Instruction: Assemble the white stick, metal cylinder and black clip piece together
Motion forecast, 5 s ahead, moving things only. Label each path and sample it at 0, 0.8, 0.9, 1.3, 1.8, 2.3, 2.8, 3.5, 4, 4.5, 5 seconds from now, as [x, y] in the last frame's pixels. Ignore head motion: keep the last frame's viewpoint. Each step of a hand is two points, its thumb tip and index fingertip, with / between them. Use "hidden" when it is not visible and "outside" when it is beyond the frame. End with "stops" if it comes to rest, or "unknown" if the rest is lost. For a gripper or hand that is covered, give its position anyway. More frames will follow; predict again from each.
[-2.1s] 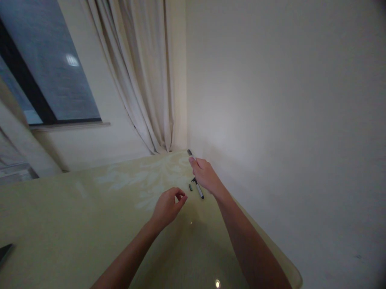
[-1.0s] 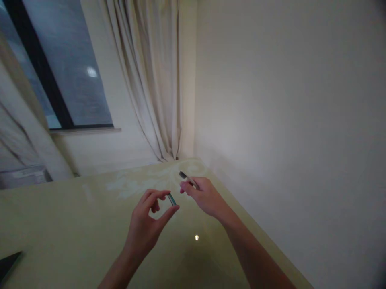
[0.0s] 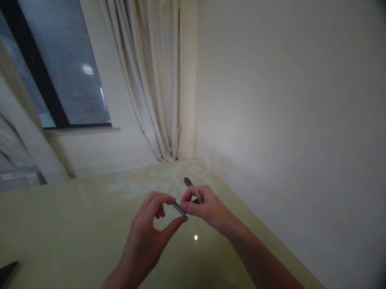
white toothbrush with dark bristles: [198, 197] [199, 195] [200, 195] [201, 199] [195, 202] [193, 205] [189, 197] [184, 201] [188, 198] [188, 198] [186, 201]
small green and black razor cartridge: [179, 209] [173, 207] [175, 206] [178, 211] [172, 207] [173, 205] [168, 201] [167, 202] [166, 201] [166, 202] [169, 204]
left hand: [183, 212]/[173, 203] [176, 209]/[172, 207] [177, 210]/[173, 207] [181, 220]/[176, 199] [179, 213]/[171, 200] [176, 211]/[174, 197] [174, 207]/[168, 196] [171, 207]/[166, 194] [170, 206]/[166, 193] [171, 207]/[166, 194] [173, 209]/[168, 196]
right hand: [178, 207]/[184, 207] [180, 201]/[182, 204] [181, 200]/[183, 202] [179, 199]/[185, 204] [174, 208]/[178, 214] [170, 207]/[175, 216] [179, 196]/[179, 203] [178, 197]/[175, 204] [178, 197]/[177, 206] stops

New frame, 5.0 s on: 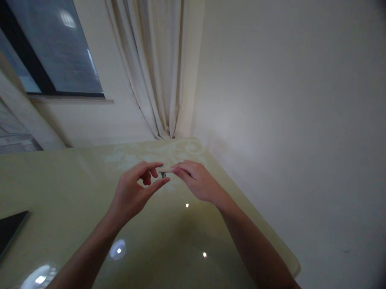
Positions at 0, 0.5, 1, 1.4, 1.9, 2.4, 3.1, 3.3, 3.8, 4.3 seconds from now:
right hand: [173, 167]/[172, 175] [174, 166]/[172, 174] [174, 167]/[173, 175] [174, 170]/[174, 178] [175, 168]/[176, 177] [176, 167]/[178, 175] [175, 168]/[180, 179] [174, 169]/[179, 180] [175, 165]/[177, 175] [175, 165]/[177, 174]

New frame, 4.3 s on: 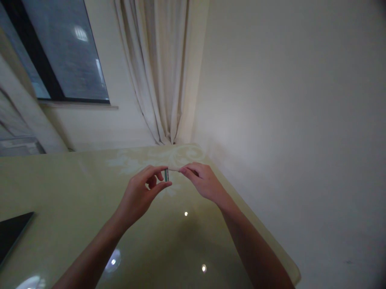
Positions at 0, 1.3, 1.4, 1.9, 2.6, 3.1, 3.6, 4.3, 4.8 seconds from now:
white toothbrush with dark bristles: [185, 172] [180, 179] [182, 176] [181, 179] [184, 175] [182, 178] [186, 174] [182, 181] [185, 183]
small green and black razor cartridge: [166, 175] [164, 172] [164, 174] [165, 174] [167, 177] [169, 179] [168, 177] [166, 176] [165, 186]
left hand: [170, 180]/[168, 170] [167, 178]/[165, 167] [167, 178]/[165, 168] [168, 179]/[166, 169] [169, 181]/[168, 170] [173, 183]/[171, 172] [172, 182]/[170, 172] [171, 182]/[168, 172] [169, 188]/[166, 182]
right hand: [177, 170]/[178, 179] [176, 175]/[180, 185] [176, 174]/[181, 185] [175, 175]/[180, 187] [177, 173]/[181, 185] [177, 174]/[181, 184] [178, 174]/[181, 184] [178, 176]/[178, 185] [178, 182]/[177, 189]

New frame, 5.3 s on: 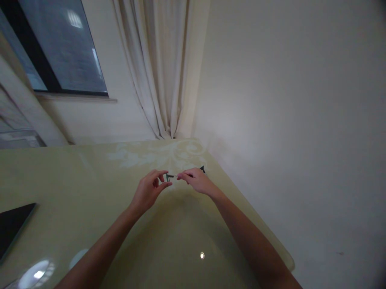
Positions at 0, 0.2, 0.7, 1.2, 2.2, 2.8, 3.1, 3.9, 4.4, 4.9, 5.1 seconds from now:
white toothbrush with dark bristles: [183, 177] [179, 179] [181, 176] [185, 173] [184, 172] [180, 178] [183, 175] [216, 169] [217, 173] [214, 174] [214, 175]
small green and black razor cartridge: [168, 177] [165, 174] [166, 172] [168, 173] [166, 172] [166, 172] [167, 174] [183, 175] [190, 173] [193, 175] [193, 175]
left hand: [170, 180]/[169, 173] [169, 179]/[167, 171] [170, 177]/[168, 168] [172, 177]/[169, 169] [169, 176]/[167, 166] [170, 176]/[168, 167] [170, 177]/[168, 167] [186, 180]/[183, 174] [193, 177]/[190, 172] [195, 177]/[191, 171] [195, 180]/[190, 170]
right hand: [177, 175]/[176, 182] [175, 175]/[178, 183] [176, 173]/[177, 181] [178, 170]/[179, 179] [177, 172]/[179, 181] [175, 175]/[180, 184] [176, 171]/[181, 181] [212, 165]/[208, 172] [215, 175]/[210, 171] [214, 177]/[211, 174] [215, 178]/[211, 175]

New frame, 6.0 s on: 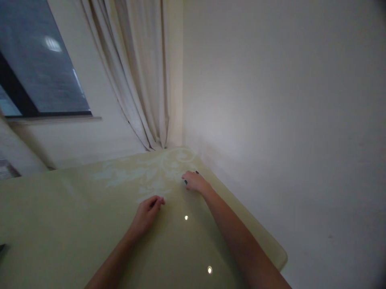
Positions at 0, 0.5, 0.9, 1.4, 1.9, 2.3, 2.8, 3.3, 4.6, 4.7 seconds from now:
white toothbrush with dark bristles: [205, 181] [205, 181] [205, 181] [205, 181] [205, 181] [205, 181] [205, 181] [205, 181] [174, 190] [159, 194]
small green and black razor cartridge: [185, 181] [184, 182] [156, 188] [147, 191] [136, 199] [138, 198] [138, 197] hidden [138, 197] [138, 197]
silver and black razor handle: [196, 182] [196, 182] [196, 182] [196, 182] [196, 182] [196, 182] [167, 191] [157, 189] [125, 204] [126, 203]
left hand: [163, 199]/[164, 205] [162, 195]/[163, 199] [152, 184]/[154, 188] [147, 189]/[146, 194] [135, 196]/[134, 202] [136, 195]/[137, 199] [139, 190]/[141, 193] [161, 193]/[159, 195] [130, 204]/[125, 204] [131, 204]/[125, 204]
right hand: [189, 186]/[183, 183] [184, 186]/[181, 184] [155, 193]/[153, 184] [158, 190]/[160, 173] [194, 177]/[194, 173] [196, 178]/[193, 174] [165, 188]/[162, 178] [152, 184]/[155, 175] [173, 185]/[171, 184] [160, 191]/[160, 189]

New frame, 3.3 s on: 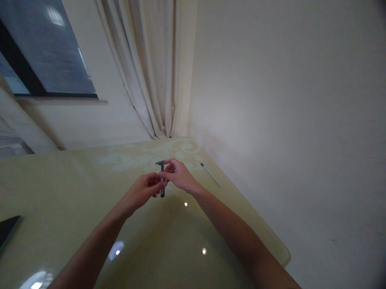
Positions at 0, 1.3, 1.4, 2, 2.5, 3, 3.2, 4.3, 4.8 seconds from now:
white toothbrush with dark bristles: [210, 174] [178, 181] [164, 183] [150, 184] stops
silver and black razor handle: [162, 178] [130, 190] [131, 189] [132, 188] [130, 190] [130, 190] [129, 190] [164, 172] [161, 171]
left hand: [166, 182]/[164, 184] [135, 189]/[130, 189] [136, 189]/[130, 189] [135, 192]/[130, 189] [126, 184]/[122, 191] [128, 183]/[122, 192] [131, 186]/[123, 194] [154, 168]/[152, 160] [156, 174]/[158, 160]
right hand: [157, 173]/[161, 164] [178, 175]/[176, 173] [165, 180]/[164, 177] [152, 178]/[153, 176] [176, 178]/[178, 177] [182, 174]/[186, 172] [179, 173]/[184, 171] [159, 168]/[162, 171] [159, 167]/[159, 175]

